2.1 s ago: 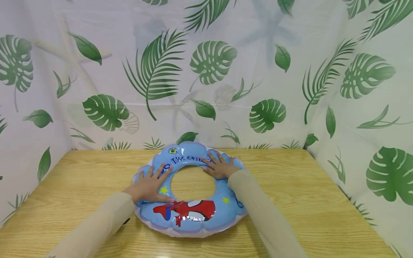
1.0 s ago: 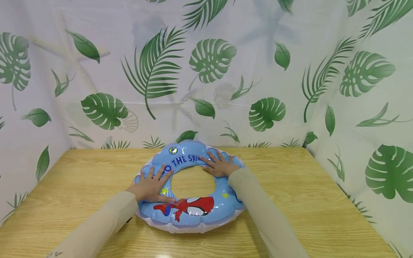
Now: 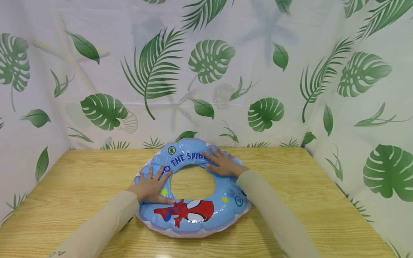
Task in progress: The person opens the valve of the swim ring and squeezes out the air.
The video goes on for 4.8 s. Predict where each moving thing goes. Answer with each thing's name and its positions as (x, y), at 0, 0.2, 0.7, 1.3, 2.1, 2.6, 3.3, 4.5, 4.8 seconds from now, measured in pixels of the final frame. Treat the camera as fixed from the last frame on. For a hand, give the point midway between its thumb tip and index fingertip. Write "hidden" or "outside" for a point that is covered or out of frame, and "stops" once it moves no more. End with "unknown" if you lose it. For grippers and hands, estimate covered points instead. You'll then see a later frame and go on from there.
right hand: (211, 156) (215, 157) (221, 167) unknown

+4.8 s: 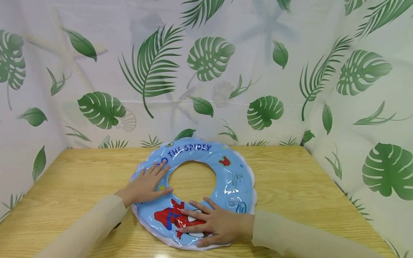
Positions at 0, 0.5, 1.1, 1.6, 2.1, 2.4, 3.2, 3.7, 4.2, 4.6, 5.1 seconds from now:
left hand: (181, 174) (182, 190) unknown
right hand: (197, 227) (197, 227) (198, 224) (206, 222) unknown

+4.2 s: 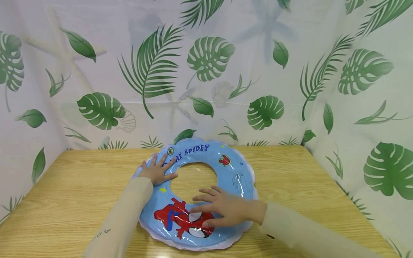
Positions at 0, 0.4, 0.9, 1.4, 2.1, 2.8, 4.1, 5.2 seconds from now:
right hand: (203, 209) (208, 159) (210, 159) unknown

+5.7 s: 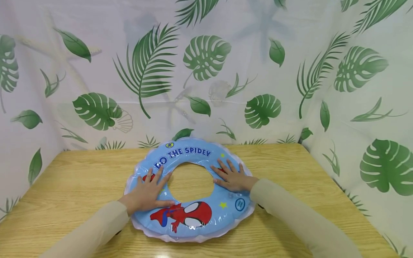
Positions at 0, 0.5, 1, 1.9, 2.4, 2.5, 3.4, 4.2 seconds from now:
left hand: (182, 182) (202, 194) (223, 228) (222, 228) (190, 192) (186, 191) unknown

